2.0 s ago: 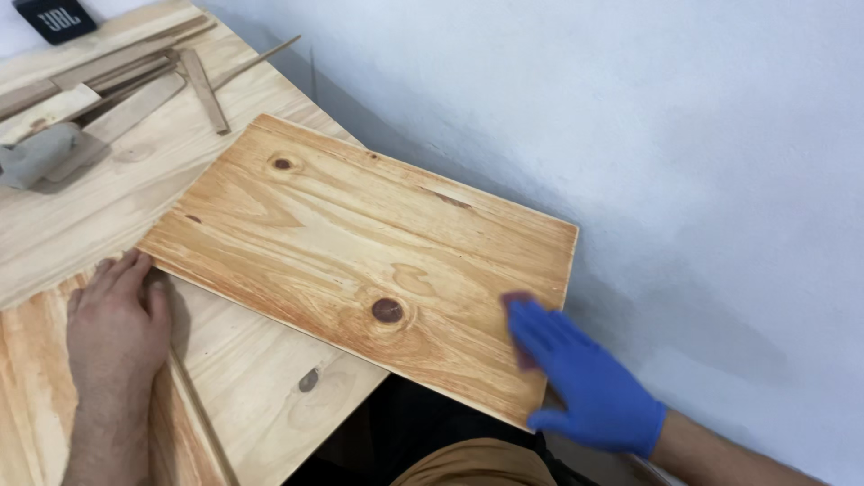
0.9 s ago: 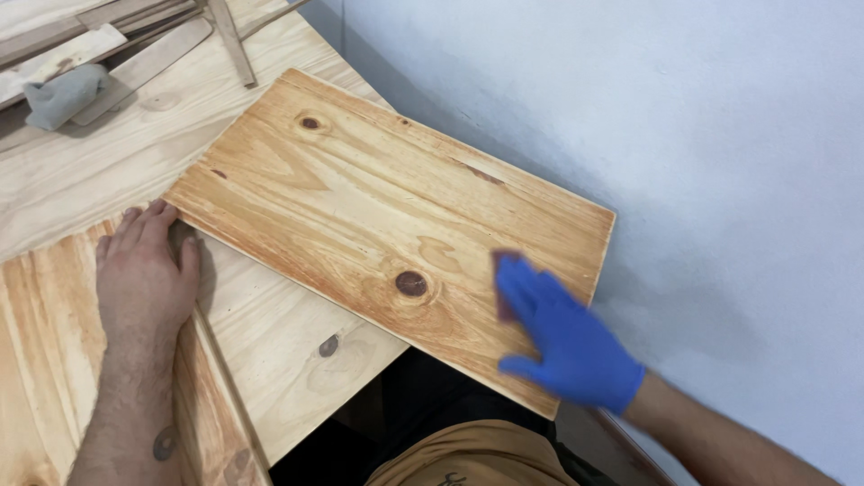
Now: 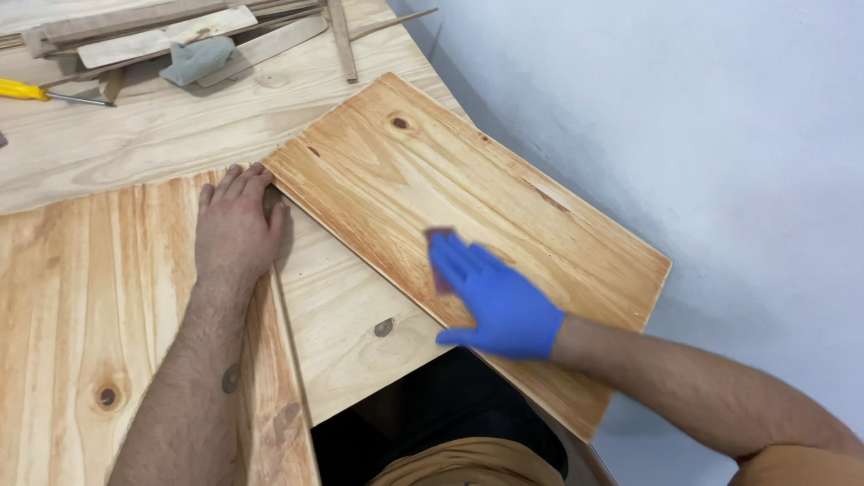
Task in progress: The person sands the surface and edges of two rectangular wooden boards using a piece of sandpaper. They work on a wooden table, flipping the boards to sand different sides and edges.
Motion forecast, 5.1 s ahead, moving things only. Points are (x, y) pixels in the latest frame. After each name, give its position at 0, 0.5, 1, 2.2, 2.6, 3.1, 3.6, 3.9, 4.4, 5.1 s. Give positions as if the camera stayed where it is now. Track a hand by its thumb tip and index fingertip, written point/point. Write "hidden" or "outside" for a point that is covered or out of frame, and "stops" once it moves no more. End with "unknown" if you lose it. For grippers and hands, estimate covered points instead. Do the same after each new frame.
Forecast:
pine board with large dark knot: (459, 232) (459, 232) (459, 232) (459, 232) (474, 212) (472, 198) (426, 172) (382, 194) (382, 234) (374, 234)
pine board with small knots: (128, 392) (128, 392) (128, 392) (128, 392) (128, 392) (128, 392) (212, 351) (228, 303) (219, 297) (121, 189)
maroon sandpaper with tan backing: (441, 259) (386, 235) (350, 174) (450, 200) (577, 309) (587, 279) (571, 280) (491, 334) (455, 412) (478, 354)
left hand: (282, 207)/(271, 174) (277, 206)/(265, 172) (268, 212)/(264, 173) (269, 207)/(265, 169) (308, 224)/(307, 190) outside outside outside/(337, 469) (369, 475)/outside (412, 349)/(402, 261)
right hand: (429, 349)/(424, 248) (377, 304)/(372, 224) (328, 226)/(335, 163) (441, 267)/(441, 184) (587, 350)/(567, 308) (595, 307)/(582, 290) (596, 311)/(564, 279) (522, 380)/(484, 339) (477, 450)/(452, 437) (492, 353)/(469, 337)

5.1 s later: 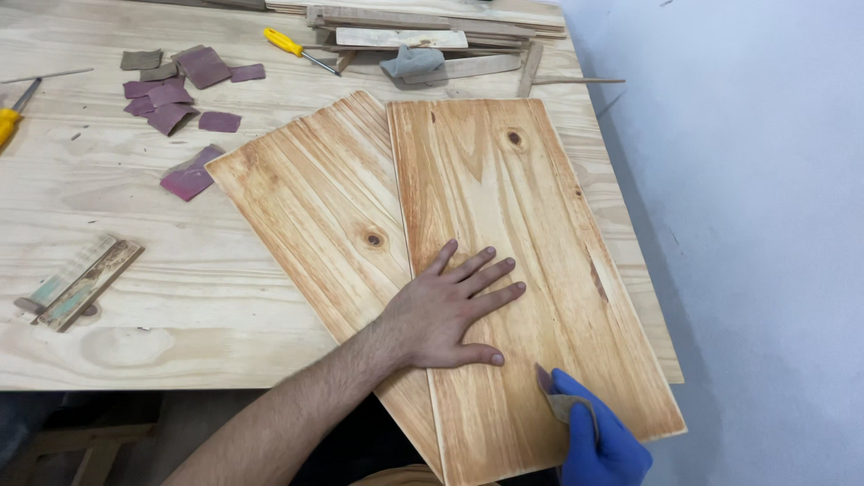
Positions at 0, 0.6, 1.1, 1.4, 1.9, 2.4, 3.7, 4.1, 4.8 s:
pine board with large dark knot: (502, 251) (394, 271) (412, 264) (437, 250) (435, 253) (426, 245) (434, 255) stops
pine board with small knots: (367, 246) (367, 246) (367, 246) (367, 246) (367, 246) (352, 132) (442, 249) stops
maroon sandpaper with tan backing: (560, 398) (556, 356) (605, 294) (650, 343) (605, 333) (566, 351) (570, 321) (565, 322) (562, 325)
pink-purple sandpaper piece: (190, 174) (190, 174) (190, 174) (190, 174) (190, 174) hidden (226, 339) (219, 344) (216, 95)
left hand: (502, 362)/(522, 284) outside/(494, 393) (545, 480)/(571, 385) (604, 420)/(608, 346) (319, 300)/(293, 232) (274, 244)/(260, 201) (216, 350)/(197, 301) (208, 317)/(209, 315) (284, 251)/(263, 197)
right hand: (575, 404)/(558, 379) (566, 343)/(543, 350) (630, 290)/(602, 285) (676, 332)/(644, 314) (629, 313)/(612, 304) (594, 340)/(579, 319) (590, 300)/(582, 271) (590, 302)/(581, 273) (584, 304)/(577, 273)

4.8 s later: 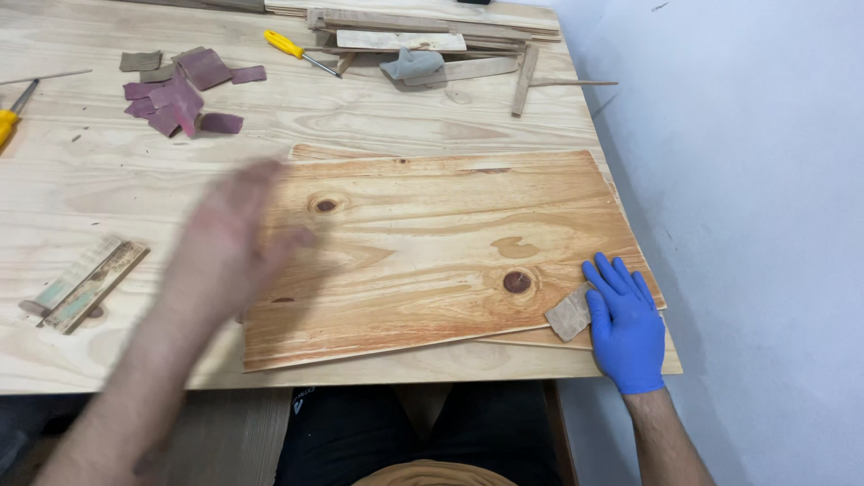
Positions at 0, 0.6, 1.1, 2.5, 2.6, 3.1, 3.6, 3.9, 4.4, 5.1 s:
pine board with large dark knot: (439, 246) (434, 174) (424, 157) (434, 267) stops
pine board with small knots: (452, 240) (475, 250) (408, 79) (427, 129) stops
maroon sandpaper with tan backing: (571, 313) (532, 226) (517, 218) (430, 341) (430, 347) (423, 354) (451, 215) (440, 284) (436, 359) (524, 371)
left hand: (301, 239)/(280, 185) (414, 268)/(412, 204) (405, 250)/(402, 191) (397, 174)/(381, 168) (396, 175)/(381, 170) (397, 174)/(385, 165) (402, 174)/(393, 162) stops
right hand: (593, 292)/(585, 262) (545, 208)/(536, 187) (533, 198)/(526, 180) (411, 399)/(401, 340) (413, 390)/(404, 343) (390, 391)/(420, 310) (415, 260)/(446, 196) (419, 335)/(425, 256) (410, 421)/(425, 309) (487, 417)/(532, 323)

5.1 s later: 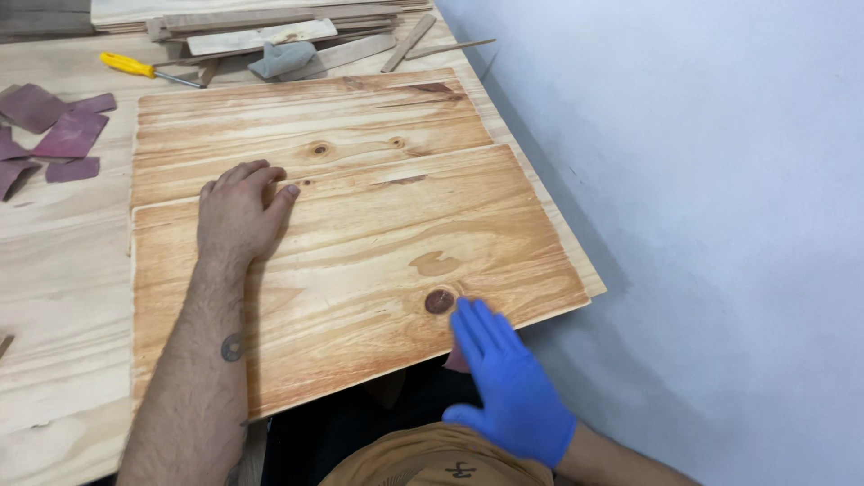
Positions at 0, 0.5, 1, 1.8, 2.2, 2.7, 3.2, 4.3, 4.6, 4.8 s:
maroon sandpaper with tan backing: (462, 351) (496, 336) (449, 309) (480, 179) (379, 329) (374, 257) (408, 302) (427, 315) (312, 218) (379, 307)
left hand: (292, 188)/(284, 177) (291, 190)/(282, 178) (292, 192)/(285, 179) (291, 193)/(283, 181) (291, 191)/(283, 177) (306, 207)/(315, 181) (409, 325)/(425, 306) (421, 363)/(439, 316) (357, 266)/(337, 218) (393, 375)/(380, 299)
right hand: (438, 405)/(458, 303) (466, 375)/(502, 292) (426, 356)/(450, 267) (455, 202)/(482, 159) (371, 399)/(356, 294) (382, 303)/(384, 224) (539, 322)/(537, 276) (541, 310)/(533, 270) stops

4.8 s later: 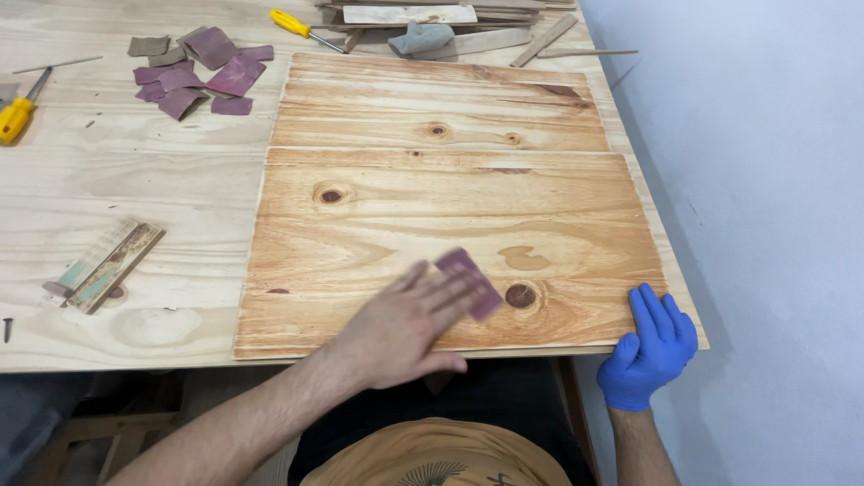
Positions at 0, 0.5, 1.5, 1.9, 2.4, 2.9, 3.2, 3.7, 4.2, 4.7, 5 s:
maroon sandpaper with tan backing: (468, 283) (446, 311) (318, 346) (307, 302) (400, 297) (382, 228) (366, 182) (426, 207) (506, 284) (526, 310) (404, 165)
left hand: (470, 351)/(471, 277) (481, 392)/(462, 315) (341, 373)/(329, 342) (352, 327)/(324, 291) (465, 339)/(404, 280) (454, 279)/(382, 234) (425, 224)/(374, 197) (482, 261)/(435, 220) (543, 344)/(510, 274) (570, 373)/(531, 297) (463, 200)/(416, 180)

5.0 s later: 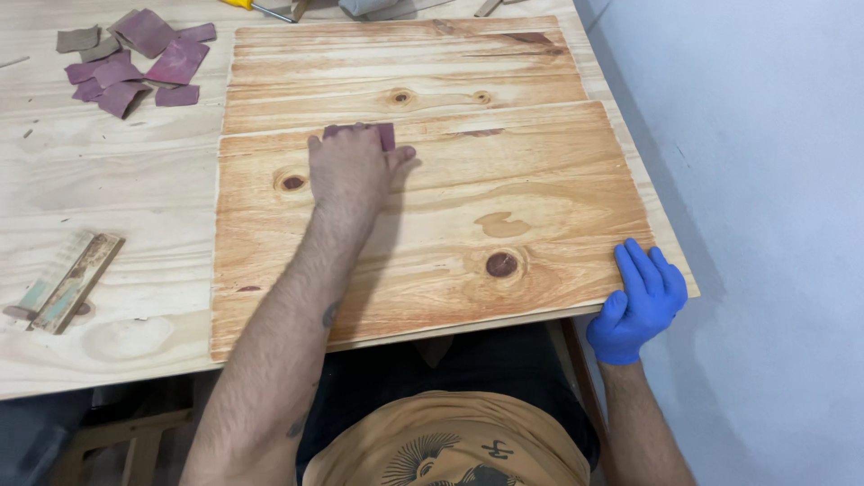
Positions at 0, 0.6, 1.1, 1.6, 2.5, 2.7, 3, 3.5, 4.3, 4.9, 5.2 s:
maroon sandpaper with tan backing: (359, 138) (384, 132) (419, 141) (521, 140) (616, 234) (634, 246) (633, 247) (614, 229) (515, 217) (489, 246) hidden
left hand: (426, 169)/(375, 153) (458, 164)/(401, 157) (487, 178)/(435, 155) (577, 187)/(537, 156) (648, 285)/(631, 231) (631, 287)/(647, 256) (546, 287)/(570, 222) (261, 251)/(224, 202) stops
right hand: (619, 292)/(617, 248) (615, 294)/(615, 249) (621, 296)/(617, 251) (618, 297)/(618, 252) (629, 324)/(658, 303) (642, 331)/(662, 301) (664, 330)/(671, 300) (556, 281)/(591, 207) (492, 302)/(491, 212) (486, 344)/(461, 252) (527, 161)/(542, 101)

